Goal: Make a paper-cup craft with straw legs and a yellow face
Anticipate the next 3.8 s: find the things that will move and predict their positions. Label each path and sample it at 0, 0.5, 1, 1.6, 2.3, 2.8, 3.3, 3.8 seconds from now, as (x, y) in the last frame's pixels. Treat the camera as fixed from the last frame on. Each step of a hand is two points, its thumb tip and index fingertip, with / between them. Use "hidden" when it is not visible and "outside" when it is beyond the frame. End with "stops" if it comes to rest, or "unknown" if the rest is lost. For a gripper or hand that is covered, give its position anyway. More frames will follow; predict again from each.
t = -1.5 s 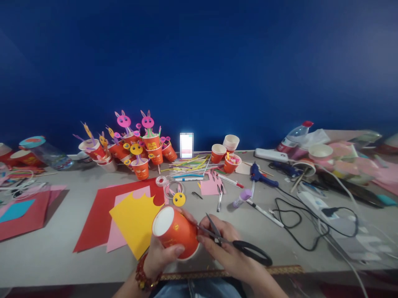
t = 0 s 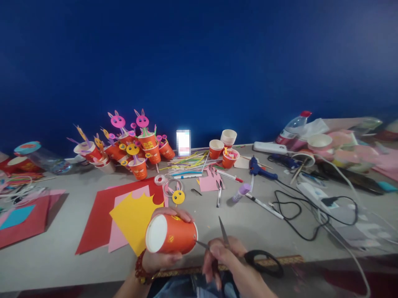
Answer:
orange paper cup: (172, 234) (170, 254) (171, 250) (174, 241) (181, 239) (186, 245) (184, 232) (186, 234)
black-handled scissors: (229, 255) (222, 251) (222, 253) (223, 256) (225, 259) (229, 275) (220, 247) (221, 256)
left hand: (180, 259)/(176, 221) (187, 276)/(174, 230) (185, 281)/(176, 228) (178, 265)/(184, 225) (183, 250)/(197, 238) (189, 252)/(198, 245) (186, 227)/(193, 225) (190, 227)/(196, 222)
right hand: (209, 239)/(204, 273) (203, 238)/(199, 273) (202, 240)/(202, 275) (200, 248)/(207, 278) (202, 255)/(214, 281) (204, 268)/(221, 282) (202, 246)/(210, 266) (198, 251)/(217, 262)

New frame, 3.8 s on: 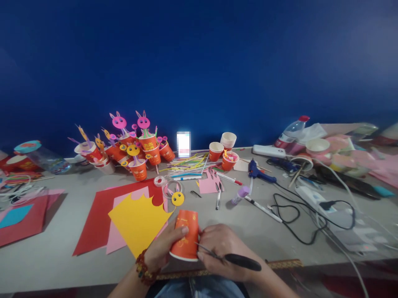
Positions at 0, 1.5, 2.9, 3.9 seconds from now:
orange paper cup: (185, 236) (185, 229) (190, 220) (194, 205)
black-handled scissors: (221, 258) (221, 253) (218, 251) (217, 246)
left hand: (190, 228)/(195, 224) (183, 240)/(181, 195) (184, 234)/(186, 205) (189, 226)/(176, 219)
right hand: (198, 253)/(217, 264) (200, 246)/(208, 270) (197, 240)/(205, 264) (198, 229)/(197, 247)

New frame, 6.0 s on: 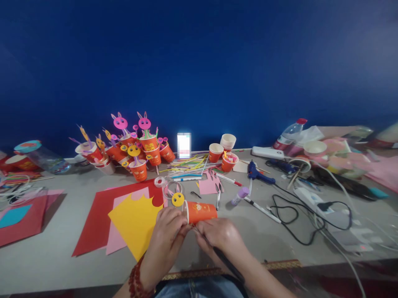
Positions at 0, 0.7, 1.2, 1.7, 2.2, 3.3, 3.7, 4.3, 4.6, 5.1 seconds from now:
orange paper cup: (201, 213) (201, 210) (198, 216) (197, 215) (202, 213) (185, 222) (178, 225) (177, 209) stops
black-handled scissors: (211, 247) (211, 236) (208, 253) (207, 258) (213, 251) (220, 246) (211, 267) (207, 252) (204, 249) (204, 250)
left hand: (186, 223)/(187, 232) (184, 221)/(187, 230) (185, 224)/(183, 236) (184, 222)/(183, 232) (185, 223)/(187, 231) (166, 209)/(172, 203) (172, 224)/(182, 205) (171, 202)/(180, 195) (172, 202)/(181, 195) (174, 201)/(181, 200)
right hand: (197, 228)/(200, 238) (192, 223)/(195, 245) (189, 235)/(198, 239) (189, 234)/(196, 243) (194, 232)/(192, 251) (207, 236)/(205, 239) (195, 243)/(192, 244) (192, 235)/(194, 251) stops

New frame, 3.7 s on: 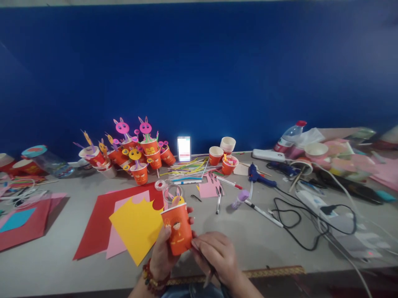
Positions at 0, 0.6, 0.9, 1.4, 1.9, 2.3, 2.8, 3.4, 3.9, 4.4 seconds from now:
orange paper cup: (178, 228) (177, 212) (177, 213) (177, 213) (175, 213) (176, 213) (178, 213) (181, 212) (180, 213) (177, 213)
black-handled scissors: (210, 272) (206, 256) (203, 253) (203, 254) (202, 252) (203, 249) (203, 248) hidden hidden (209, 236)
left hand: (171, 227)/(181, 208) (171, 205)/(180, 198) (172, 205)/(181, 199) (173, 204)/(181, 203) (172, 204)/(180, 204) (172, 204)/(179, 205) (174, 207)/(183, 205) (181, 216)/(189, 217) (181, 219)/(190, 224) (178, 218)/(190, 225)
right hand: (194, 247)/(191, 248) (191, 239)/(193, 255) (189, 238)/(192, 253) (189, 237)/(192, 253) (189, 234)/(188, 249) (189, 230)/(188, 247) (189, 230)/(182, 240) unknown

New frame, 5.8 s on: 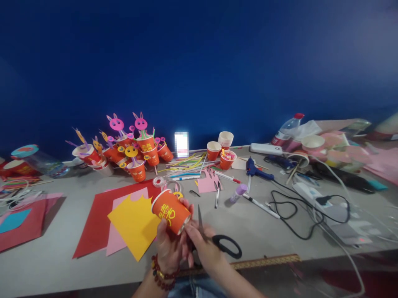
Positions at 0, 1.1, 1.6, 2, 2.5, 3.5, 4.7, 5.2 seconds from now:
orange paper cup: (172, 211) (174, 211) (173, 213) (173, 213) (177, 215) (174, 214) (177, 216) (179, 226)
black-handled scissors: (203, 234) (200, 243) (203, 233) (203, 234) (201, 242) (203, 248) (217, 239) (231, 227)
left hand: (168, 216)/(182, 202) (172, 212)/(180, 198) (171, 217)/(181, 231) (173, 215)/(187, 226) (176, 211)/(186, 208) (173, 206)/(183, 209) (191, 225)/(182, 213) (182, 237)/(173, 211)
right hand: (185, 221)/(184, 243) (185, 228)/(181, 239) (186, 220)/(183, 243) (186, 219)/(184, 240) (188, 228)/(187, 245) (187, 233)/(193, 245) (200, 225)/(199, 228) (242, 226)/(227, 219)

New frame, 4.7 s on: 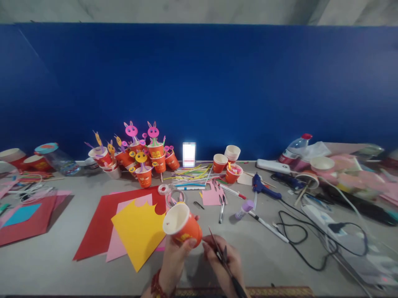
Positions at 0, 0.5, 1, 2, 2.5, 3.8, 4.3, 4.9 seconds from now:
orange paper cup: (182, 226) (184, 238) (162, 237) (156, 200) (161, 205) stops
black-handled scissors: (221, 257) (235, 246) (230, 239) (234, 240) stops
pale blue straw: hidden (209, 174) (209, 174) (209, 174) (209, 174) (209, 174) (206, 163) (196, 169)
left hand: (196, 237)/(187, 224) (186, 250)/(177, 221) (169, 245)/(157, 225) (162, 203)/(154, 191) (149, 202)/(143, 192) (204, 174)/(204, 170) (207, 171)/(205, 168) (201, 170)/(200, 169)
right hand: (204, 239)/(202, 242) (247, 247)/(231, 237) (234, 251)/(227, 238) (214, 246)/(208, 242) (208, 243)/(205, 245) unknown

